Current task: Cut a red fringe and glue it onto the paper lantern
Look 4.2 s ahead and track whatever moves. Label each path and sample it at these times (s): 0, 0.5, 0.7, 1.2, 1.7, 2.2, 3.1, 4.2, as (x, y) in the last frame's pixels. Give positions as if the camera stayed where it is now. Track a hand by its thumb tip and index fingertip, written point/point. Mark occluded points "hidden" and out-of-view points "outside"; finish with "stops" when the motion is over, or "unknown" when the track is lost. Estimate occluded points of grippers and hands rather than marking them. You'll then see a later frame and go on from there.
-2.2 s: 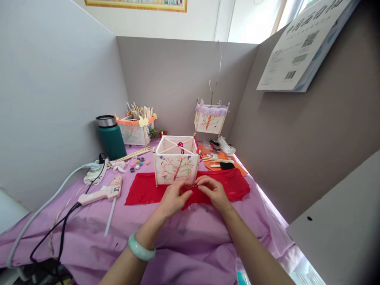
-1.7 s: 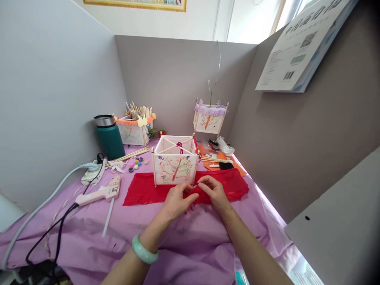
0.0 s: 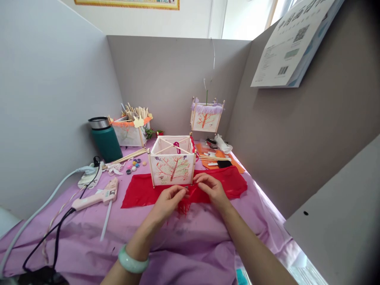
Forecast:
red fringe strip: (186, 201) (192, 199) (189, 198) (187, 194) (181, 197) (186, 196) (178, 206) (178, 209)
pink hot glue gun: (100, 196) (100, 196) (100, 196) (100, 196) (100, 196) (100, 196) (100, 196) (70, 183)
left hand: (187, 190)/(189, 193) (192, 190)/(189, 192) (186, 189)/(184, 189) (182, 188)/(181, 188) (184, 187)/(183, 189) (180, 185)/(177, 188) (170, 189)/(171, 189) (96, 192)/(107, 181)
right hand: (199, 184)/(197, 184) (198, 181)/(194, 183) (199, 180)/(191, 184) (196, 185)/(195, 187) (197, 184)/(196, 187) (200, 184)/(198, 186) (191, 189)/(194, 194) (190, 189)/(192, 195)

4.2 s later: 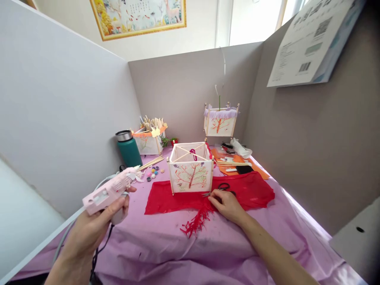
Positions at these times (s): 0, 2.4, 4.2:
pink hot glue gun: (112, 190) (200, 154) hidden
left hand: (129, 198)/(136, 188) (211, 158)/(201, 168) unknown

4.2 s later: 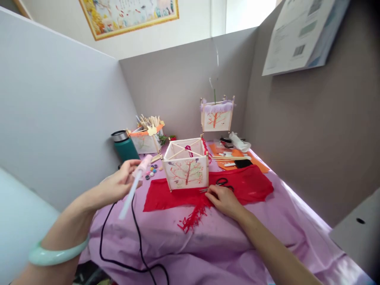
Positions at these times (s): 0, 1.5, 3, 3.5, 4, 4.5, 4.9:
red fringe strip: (195, 214) (195, 214) (195, 203) (192, 168) (192, 161) stops
pink hot glue gun: hidden (128, 205) (121, 184) stops
right hand: (207, 193)/(209, 198) (202, 194)/(205, 200) (207, 188)/(209, 193) (203, 159)/(205, 167) (199, 151)/(200, 159) stops

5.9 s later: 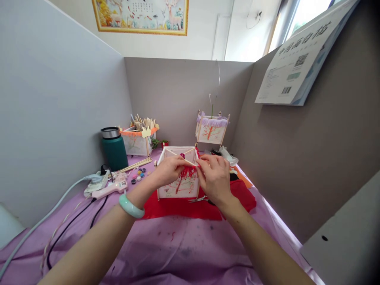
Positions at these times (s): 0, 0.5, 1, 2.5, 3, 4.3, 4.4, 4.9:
red fringe strip: (189, 172) (176, 171) (178, 173) (173, 171) (174, 170) (185, 171) (184, 172) (194, 170)
left hand: (183, 167)/(193, 166) (176, 161)/(182, 156) (170, 175)/(168, 175) (163, 166)/(162, 167) (159, 163)/(161, 164) (177, 168)/(178, 170) (177, 168)/(178, 169) (189, 167)/(191, 167)
right hand: (198, 167)/(195, 162) (187, 166)/(185, 166) (187, 166)/(185, 167) (186, 167)/(185, 167) (187, 167)/(185, 168) (191, 168)/(189, 168) (191, 168)/(189, 168) (206, 166)/(202, 163)

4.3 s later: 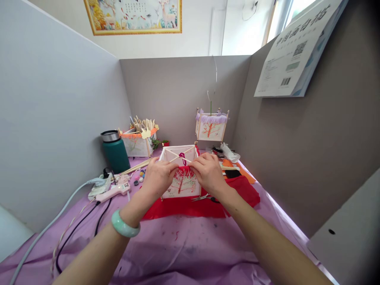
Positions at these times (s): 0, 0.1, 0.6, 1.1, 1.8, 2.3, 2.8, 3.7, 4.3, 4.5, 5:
red fringe strip: (184, 171) (183, 172) (194, 169) (190, 170) (190, 170) (183, 151) (175, 147) stops
paper lantern with red trim: (180, 173) (180, 173) (180, 173) (180, 173) (183, 174) (178, 158) (174, 152) stops
black-handled scissors: (206, 197) (206, 197) (206, 197) (206, 197) (206, 197) (206, 197) (206, 197) (206, 198) (216, 202) (227, 207) (250, 225)
left hand: (177, 168)/(178, 170) (177, 168)/(178, 168) (189, 166)/(191, 166) (184, 159)/(187, 154) (166, 163)/(166, 164) (162, 143)/(162, 143) (163, 142)/(161, 141) (175, 207)/(171, 194) stops
right hand: (192, 167)/(189, 167) (192, 167)/(189, 167) (206, 164)/(202, 161) (220, 185)/(215, 183) unknown

